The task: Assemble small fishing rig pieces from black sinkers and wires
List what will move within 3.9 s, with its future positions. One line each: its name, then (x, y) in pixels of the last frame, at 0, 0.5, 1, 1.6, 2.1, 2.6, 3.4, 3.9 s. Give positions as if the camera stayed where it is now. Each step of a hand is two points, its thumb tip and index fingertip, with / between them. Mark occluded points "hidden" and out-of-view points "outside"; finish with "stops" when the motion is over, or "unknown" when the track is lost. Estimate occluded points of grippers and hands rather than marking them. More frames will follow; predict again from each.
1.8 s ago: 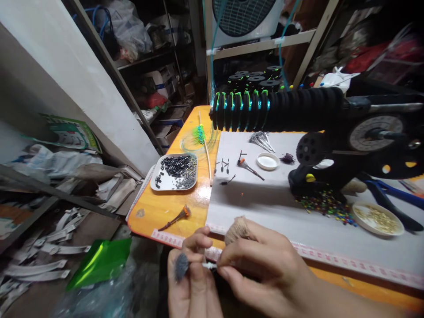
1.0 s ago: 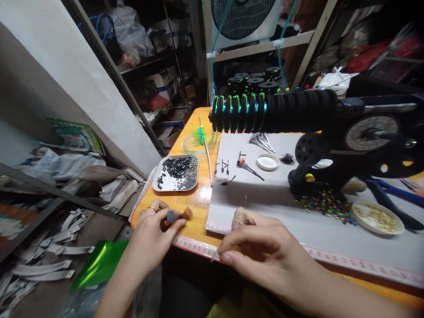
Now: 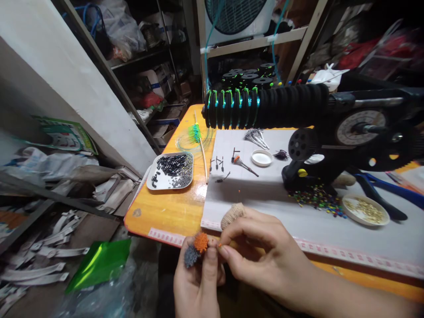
bunch of grey rubber stoppers on wires: (191, 256) (177, 262) (176, 270) (181, 254) (147, 232) (174, 244) (205, 245) (192, 268)
bunch of orange rubber stoppers on wires: (201, 243) (188, 247) (188, 254) (189, 243) (158, 219) (172, 208) stops
thin fishing line with small rig fittings: (217, 246) (212, 248) (211, 250) (212, 250) hidden hidden (218, 247) (213, 257)
left hand: (215, 246)/(210, 240) (204, 246)/(203, 257) (195, 248)/(191, 252) (202, 241)/(211, 247) (165, 219)/(161, 219) (182, 237)/(187, 238) (214, 243)/(216, 253) (200, 254)/(204, 279)
right hand: (223, 246)/(220, 254) (221, 246)/(215, 253) (221, 250)/(215, 259) (219, 247)/(214, 255) (227, 238)/(231, 246) (219, 244)/(214, 250) (223, 245)/(222, 253) (224, 253)/(218, 262)

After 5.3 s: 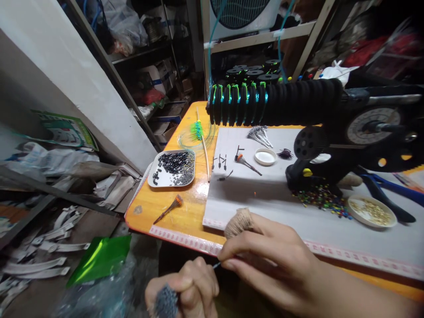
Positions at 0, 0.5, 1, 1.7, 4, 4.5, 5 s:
bunch of grey rubber stoppers on wires: hidden hidden (137, 307) (179, 287) hidden hidden hidden
thin fishing line with small rig fittings: (217, 264) hidden hidden hidden (247, 273) (248, 267) (249, 261)
right hand: (231, 262)/(224, 270) (245, 236)/(225, 245) (224, 279)/(213, 292) (246, 261)/(228, 259) (266, 317)/(249, 296) (258, 312)/outside (266, 279)/(251, 272)

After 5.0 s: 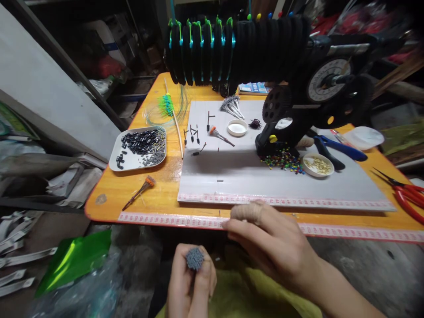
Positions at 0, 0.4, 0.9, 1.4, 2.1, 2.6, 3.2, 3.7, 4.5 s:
bunch of grey rubber stoppers on wires: hidden (166, 244) (174, 244) (178, 246) (181, 242) (193, 255) (176, 244) (173, 248) (186, 263)
thin fishing line with small rig fittings: (221, 224) (216, 226) (217, 243) (213, 245) (210, 246) (205, 235) (202, 236) (214, 243) hidden
right hand: (236, 235)/(223, 233) (228, 224)/(218, 227) (229, 246)/(218, 254) (226, 242)/(217, 245) (221, 241)/(213, 251) (224, 237)/(207, 231) (221, 240)/(200, 234) (223, 240)/(206, 200) (224, 243)/(202, 202)

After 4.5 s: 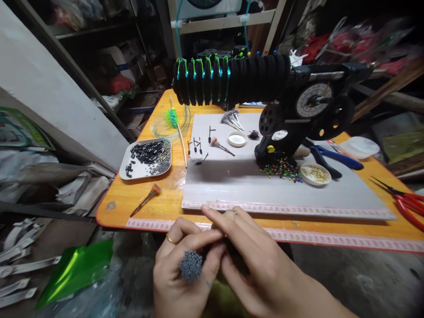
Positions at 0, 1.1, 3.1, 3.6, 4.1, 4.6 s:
bunch of grey rubber stoppers on wires: (191, 265) (168, 230) (180, 250) (181, 250) (182, 255) (183, 256)
thin fishing line with small rig fittings: hidden (217, 233) (207, 253) (203, 254) (205, 256) hidden
left hand: (216, 245)/(224, 236) (178, 236)/(195, 229) (199, 258)/(202, 266) (199, 257)/(198, 267) (203, 256)/(200, 269) (209, 246)/(205, 254)
right hand: (226, 248)/(204, 208) (224, 231)/(217, 235) (218, 249)/(210, 257) (211, 247)/(199, 255) (209, 248)/(198, 254) (219, 245)/(208, 250)

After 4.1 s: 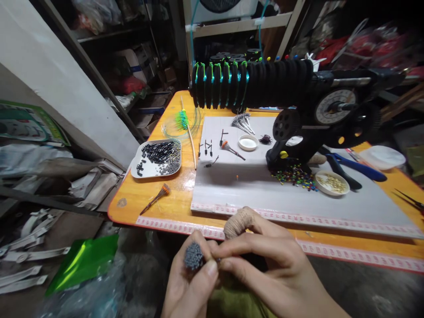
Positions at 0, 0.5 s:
left hand: (215, 260)/(210, 273) (221, 251)/(217, 259)
right hand: (221, 253)/(210, 257) (232, 251)/(220, 255)

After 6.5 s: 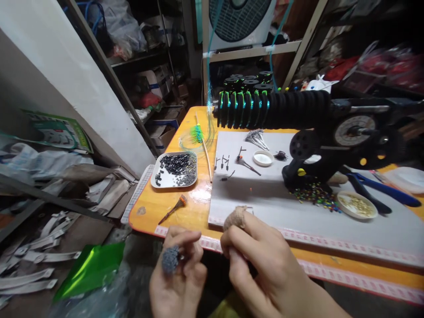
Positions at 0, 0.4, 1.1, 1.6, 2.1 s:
bunch of grey rubber stoppers on wires: hidden (176, 261) (204, 248) (218, 255) (199, 279)
thin fishing line with small rig fittings: hidden hidden (226, 251) (232, 254) (235, 257)
right hand: (235, 247)/(228, 267) (235, 258)/(215, 264) (237, 252)/(226, 257) (236, 255)/(228, 261) (244, 256)/(237, 260)

